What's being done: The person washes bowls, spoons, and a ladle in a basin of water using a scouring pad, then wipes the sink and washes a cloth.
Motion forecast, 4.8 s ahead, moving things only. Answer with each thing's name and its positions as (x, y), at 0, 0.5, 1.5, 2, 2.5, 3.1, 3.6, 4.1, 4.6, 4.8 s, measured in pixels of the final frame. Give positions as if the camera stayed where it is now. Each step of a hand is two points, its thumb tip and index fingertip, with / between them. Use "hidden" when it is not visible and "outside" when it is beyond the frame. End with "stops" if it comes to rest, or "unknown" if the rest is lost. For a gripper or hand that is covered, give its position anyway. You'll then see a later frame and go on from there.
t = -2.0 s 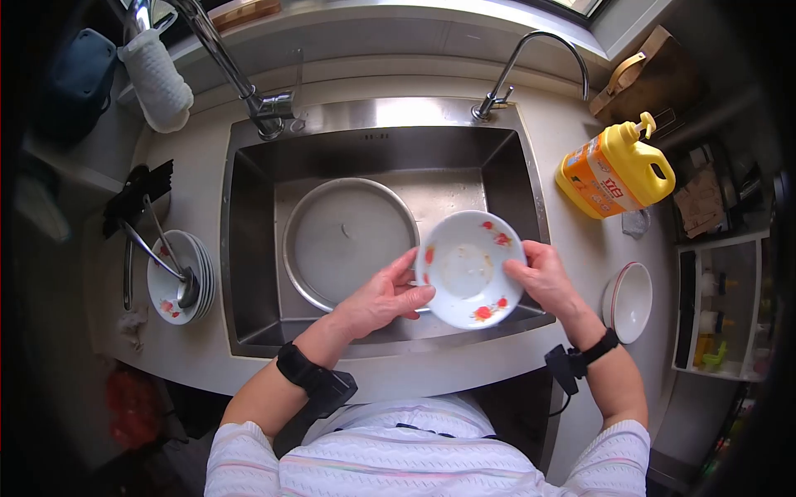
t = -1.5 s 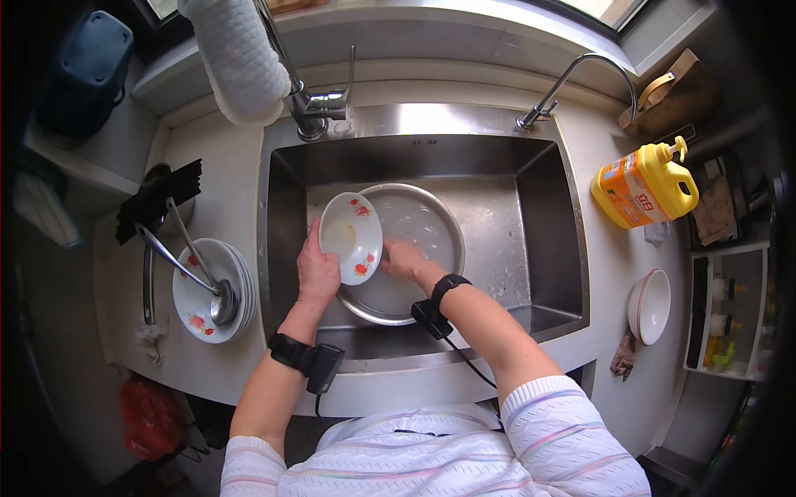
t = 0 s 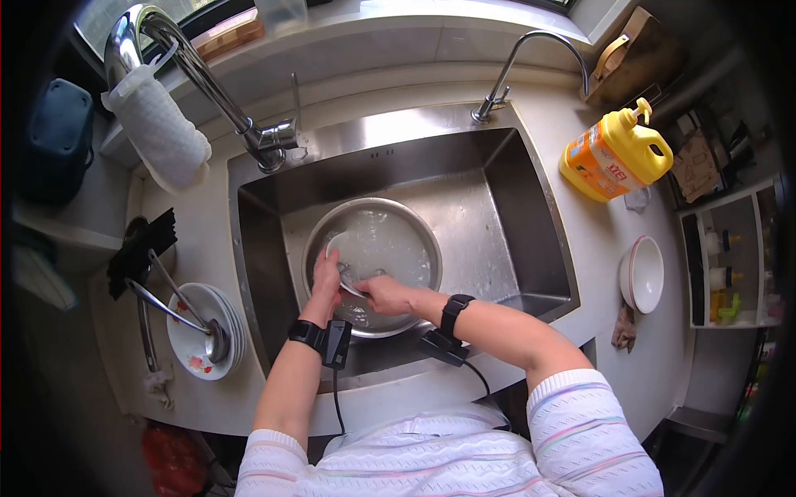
white bowl with red flowers: (356, 265) (365, 262) (361, 231) (368, 271) (372, 269) (355, 264) (369, 260) (357, 259) (363, 260) (368, 266)
gray mesh scouring pad: (348, 272) (359, 266) (369, 272) (385, 256) (383, 251) (387, 265) (372, 267) (355, 268) (359, 279) (367, 291)
left hand: (333, 249)/(331, 247) (333, 247)/(341, 244) (339, 255)/(332, 218) (342, 269)/(356, 243) (346, 270)/(352, 238) (331, 263)/(330, 251) (350, 246)/(348, 251) (346, 244)/(343, 246) (350, 252)/(340, 243) (349, 271)/(348, 238)
right hand: (368, 301)/(355, 294) (359, 293)/(356, 298) (372, 255)/(369, 259) (385, 251)/(388, 242) (378, 241)/(385, 233) (387, 259)/(395, 254) (382, 296)/(376, 291) (362, 286)/(359, 283) (363, 294)/(358, 291) (386, 300)/(380, 297)

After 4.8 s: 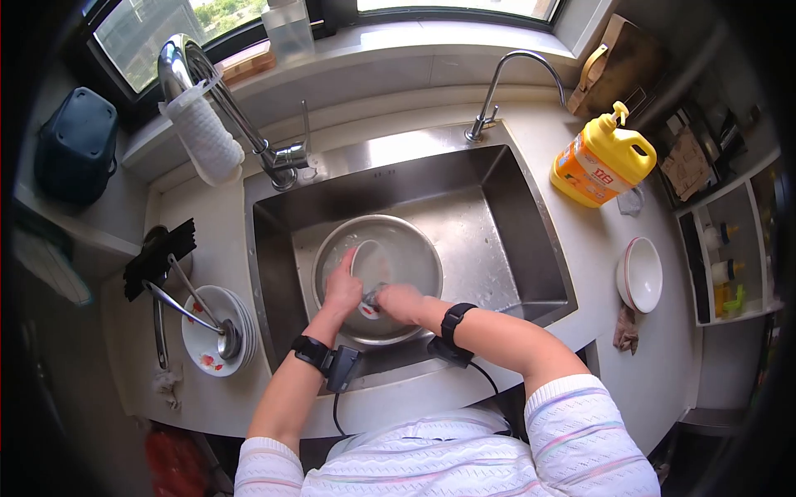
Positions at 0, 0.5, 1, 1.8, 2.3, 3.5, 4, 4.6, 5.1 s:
white bowl with red flowers: (372, 273) (258, 281) (268, 300) (246, 301) (211, 324) stops
gray mesh scouring pad: (372, 299) (407, 287) hidden hidden hidden (423, 269) (469, 242) (503, 218) (565, 189)
steel ladle and long spoon: (203, 318) (203, 318) (203, 318) (176, 310) (189, 307) (198, 312) stops
left hand: (355, 279)/(354, 250) (226, 304)/(208, 268) (214, 301)/(226, 296) (180, 313)/(165, 294) (181, 295)/(167, 284) (411, 270)/(412, 260) (452, 229)/(461, 227) (480, 215)/(495, 225) (552, 170)/(566, 169)
right hand: (390, 308)/(385, 306) (411, 290)/(413, 279) (300, 289)/(297, 297) (281, 286)/(276, 294) (229, 312)/(235, 319) (419, 263)/(415, 264) (493, 227)/(486, 237) (504, 237)/(497, 230) (652, 143)/(642, 109)

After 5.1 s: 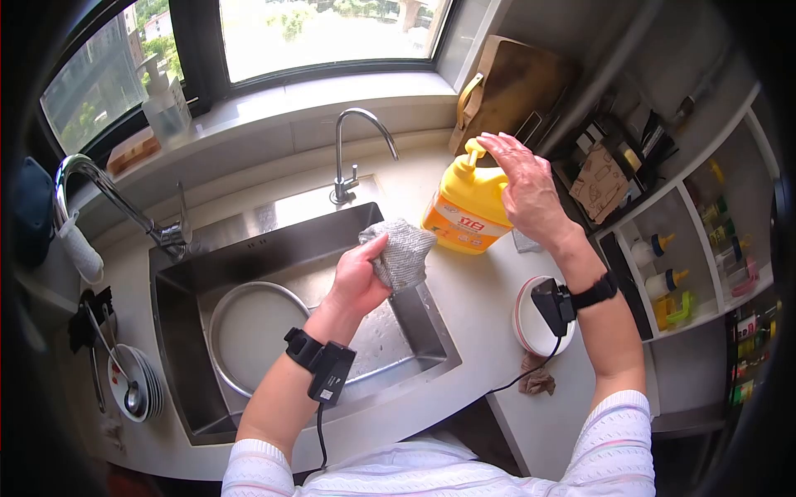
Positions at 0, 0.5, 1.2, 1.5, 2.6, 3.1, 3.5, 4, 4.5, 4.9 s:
gray mesh scouring pad: (400, 252) (456, 196) (397, 279) (347, 302) (195, 349) (232, 349) (240, 327) (270, 338) (270, 342) (268, 345)
plain white bowl: (540, 318) (540, 318) (549, 317) (550, 315) (266, 333) (237, 332) (237, 332) (258, 323) (254, 330) (256, 333)
left hand: (382, 234)/(403, 229) (433, 175)/(459, 167) (375, 259)/(395, 256) (322, 285)/(342, 280) (176, 341)/(189, 330) (214, 333)/(227, 332) (224, 330)/(221, 327) (247, 344)/(249, 340) (231, 325)/(237, 326) (235, 328)/(234, 322)
right hand: (508, 181)/(485, 144) (484, 181)/(470, 144) (563, 310)/(569, 303) (573, 306)/(577, 299) (278, 316)/(281, 310) (246, 330)/(251, 318) (239, 324)/(237, 325) (272, 357)/(272, 349) (278, 363)/(279, 361) (281, 364)/(283, 359)

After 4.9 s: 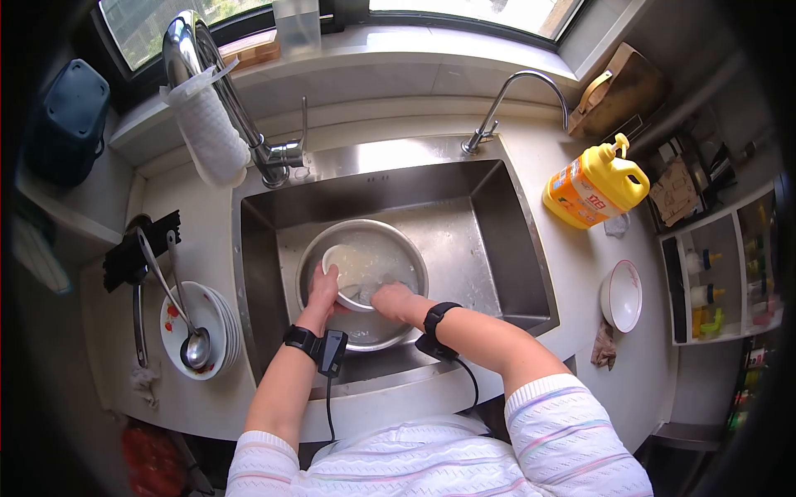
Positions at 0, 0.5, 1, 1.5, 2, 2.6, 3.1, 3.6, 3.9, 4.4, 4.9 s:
gray mesh scouring pad: (368, 290) (355, 289) (352, 289) (349, 295) (368, 268) (359, 263) (363, 251) (367, 260) (369, 265) (373, 274) (341, 264)
plain white bowl: (359, 276) (358, 274) (353, 276) (353, 276) (371, 291) (357, 295) (363, 300) (371, 274) (367, 293) (342, 288) (349, 301)
left hand: (336, 268)/(329, 262) (341, 269)/(330, 265) (341, 272)/(321, 261) (340, 275)/(327, 263) (346, 288)/(343, 289) (342, 259)/(349, 269) (357, 265)/(358, 278) (356, 271)/(362, 267) (367, 300)/(368, 287) (347, 297)/(347, 280) (355, 311)/(357, 297)
right hand: (381, 311)/(382, 306) (369, 307)/(370, 304) (368, 305)/(363, 303) (361, 305)/(354, 305) (369, 282)/(371, 275) (355, 290)/(360, 277) (367, 260)/(365, 254) (402, 234)/(385, 244) (372, 243)/(375, 252) (371, 265)/(368, 266) (339, 277)/(339, 262)

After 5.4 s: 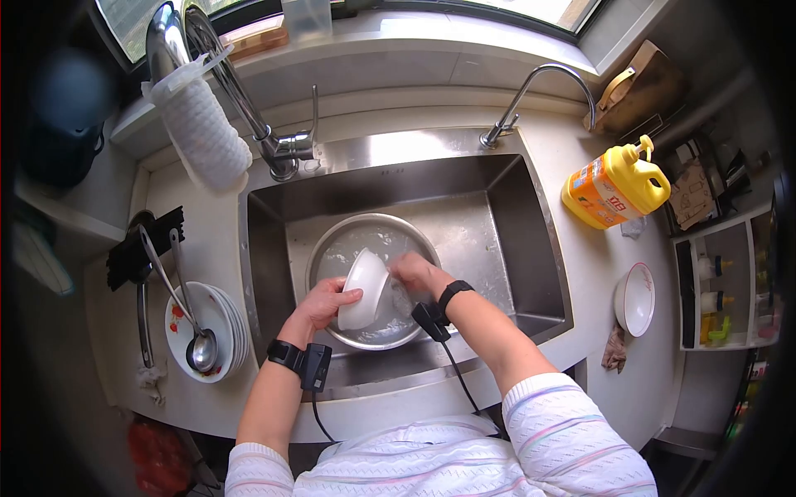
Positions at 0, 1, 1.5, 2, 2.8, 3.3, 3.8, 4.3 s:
gray mesh scouring pad: (399, 287) hidden hidden (403, 279) (405, 280) (400, 283) (362, 261) (418, 272)
plain white bowl: (362, 290) (369, 276) (373, 291) (361, 285) (362, 283) (360, 283) (366, 285) (367, 265)
left hand: (362, 291)/(367, 287) (342, 273)/(355, 268) (362, 291)/(365, 282) (353, 286)/(355, 275) (343, 264)/(344, 263) (327, 261)/(337, 262) (342, 256)/(347, 264) (314, 241)/(333, 247)
right hand: (390, 275)/(391, 279) (394, 243)/(387, 245) (385, 253)/(383, 256) (391, 262)/(393, 266) (396, 268)/(394, 268) (404, 291)/(397, 283) (361, 279)/(355, 263) (408, 238)/(394, 249)

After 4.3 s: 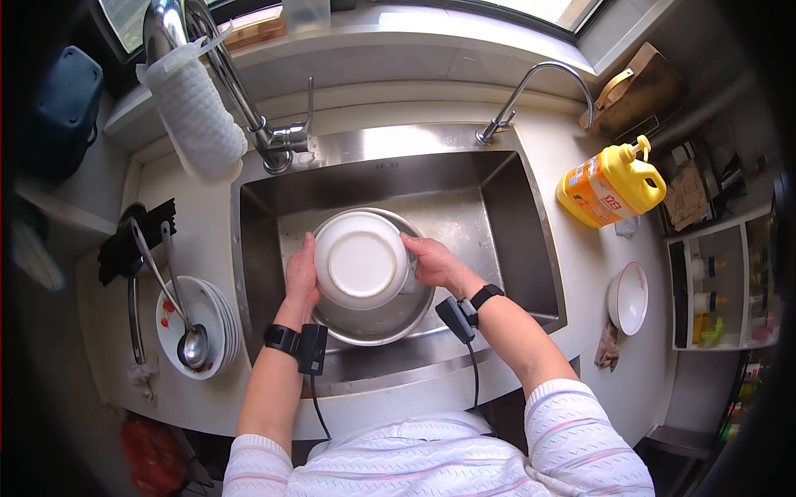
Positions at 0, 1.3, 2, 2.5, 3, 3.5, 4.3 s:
plain white bowl: (361, 260) (356, 259) (359, 267) (365, 249) (437, 258) (655, 304) (638, 328)
white bowl with red rim: (628, 298) (628, 298) (628, 298) (628, 298) (628, 298) (628, 298) (611, 301)
left hand: (307, 235)/(326, 241) (333, 265)/(320, 243) (333, 265)/(349, 241) (325, 232)/(325, 211) (390, 281)/(384, 269) (606, 313)/(594, 302) (588, 316)/(592, 297)
right hand: (402, 233)/(387, 244) (351, 293)/(346, 294) (396, 278)/(401, 273) (384, 269)/(378, 270) (471, 253)/(477, 242) (656, 339)/(649, 333) (635, 354)/(631, 349)

